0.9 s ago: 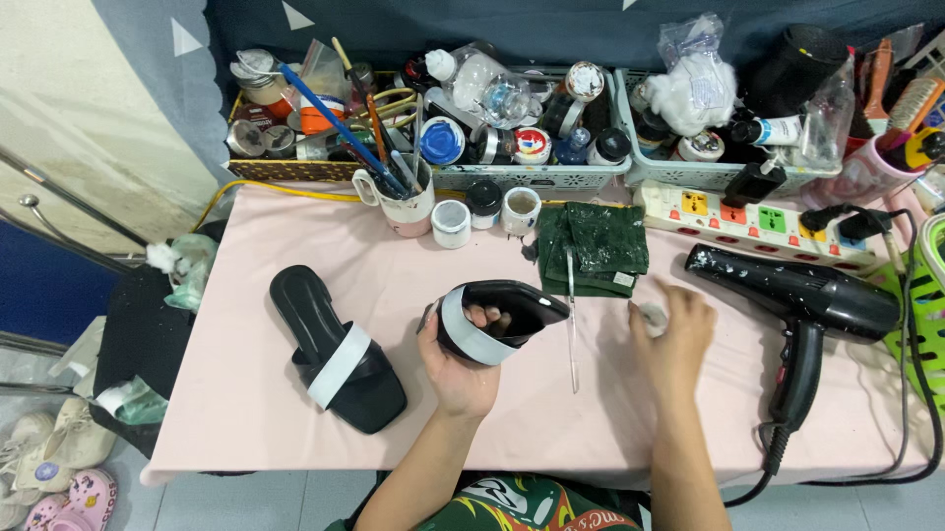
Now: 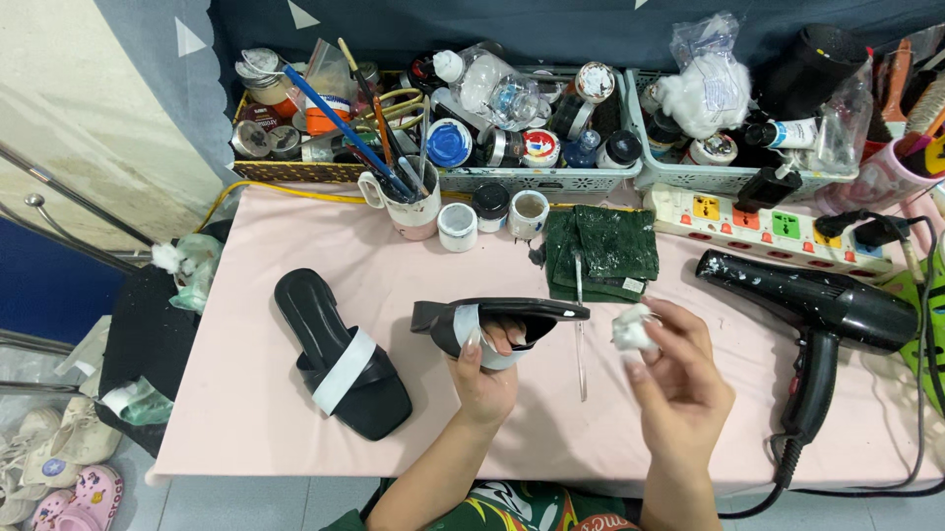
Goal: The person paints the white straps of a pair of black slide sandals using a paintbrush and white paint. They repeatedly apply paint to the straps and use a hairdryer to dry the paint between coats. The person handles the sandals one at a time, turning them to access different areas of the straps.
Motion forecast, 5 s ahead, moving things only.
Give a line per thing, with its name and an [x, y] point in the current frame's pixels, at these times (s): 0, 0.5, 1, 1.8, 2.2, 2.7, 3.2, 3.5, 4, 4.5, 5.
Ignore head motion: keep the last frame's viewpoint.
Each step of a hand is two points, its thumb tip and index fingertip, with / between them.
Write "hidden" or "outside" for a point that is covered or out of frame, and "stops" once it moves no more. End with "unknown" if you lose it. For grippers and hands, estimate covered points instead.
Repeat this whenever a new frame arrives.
black slide sandal with white strap: [495, 320] [466, 331] [467, 328] [481, 329] [479, 334] [483, 327] [484, 331] [492, 328] [491, 318] [475, 329] [472, 319]
white cotton wad: [633, 329] [572, 307] [613, 306] [625, 292] [600, 289] [604, 299] [602, 270] [588, 287] [638, 249] [676, 302] [676, 302]
left hand: [471, 345]/[487, 341] [433, 361]/[514, 377] [426, 359]/[507, 372] [448, 360]/[528, 371] [457, 356]/[539, 370] [449, 343]/[519, 348] [460, 336]/[524, 338] [470, 327]/[530, 336] [463, 320]/[522, 327] [500, 298]/[546, 316] [506, 282]/[530, 312]
right hand: [633, 359]/[654, 328] [581, 326]/[578, 304] [622, 324]/[641, 308] [609, 315]/[634, 305] [592, 314]/[599, 311] [593, 318]/[599, 323] [593, 292]/[598, 290] [583, 310]/[588, 308] [629, 274]/[635, 268] [674, 302]/[679, 286] [726, 207]/[731, 192]

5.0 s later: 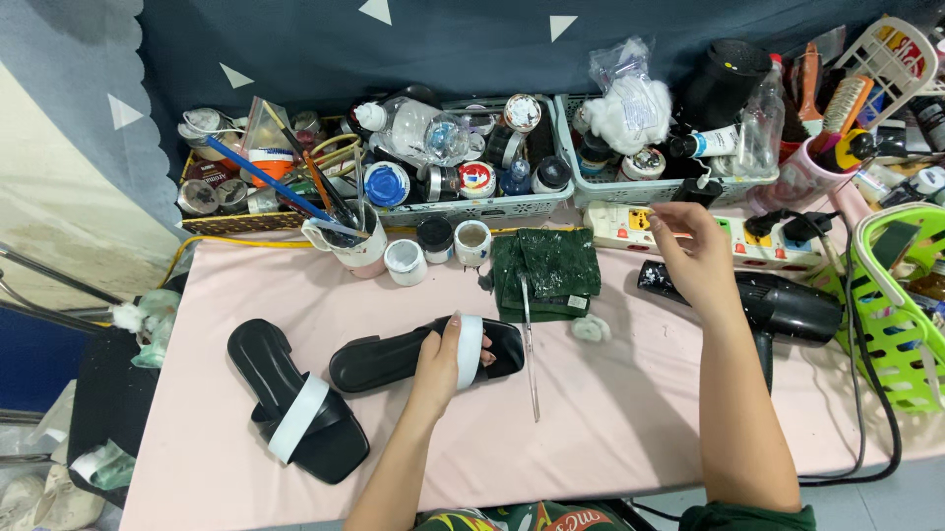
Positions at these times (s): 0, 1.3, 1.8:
black slide sandal with white strap: [425, 355] [412, 335] [412, 334]
thin white-tipped paintbrush: [530, 348] [550, 332] [585, 312]
left hand: [454, 315]/[483, 342] [411, 306]/[459, 328] [403, 316]/[452, 329]
right hand: [652, 223]/[656, 209] [575, 325]/[575, 298] [567, 333]/[555, 328]

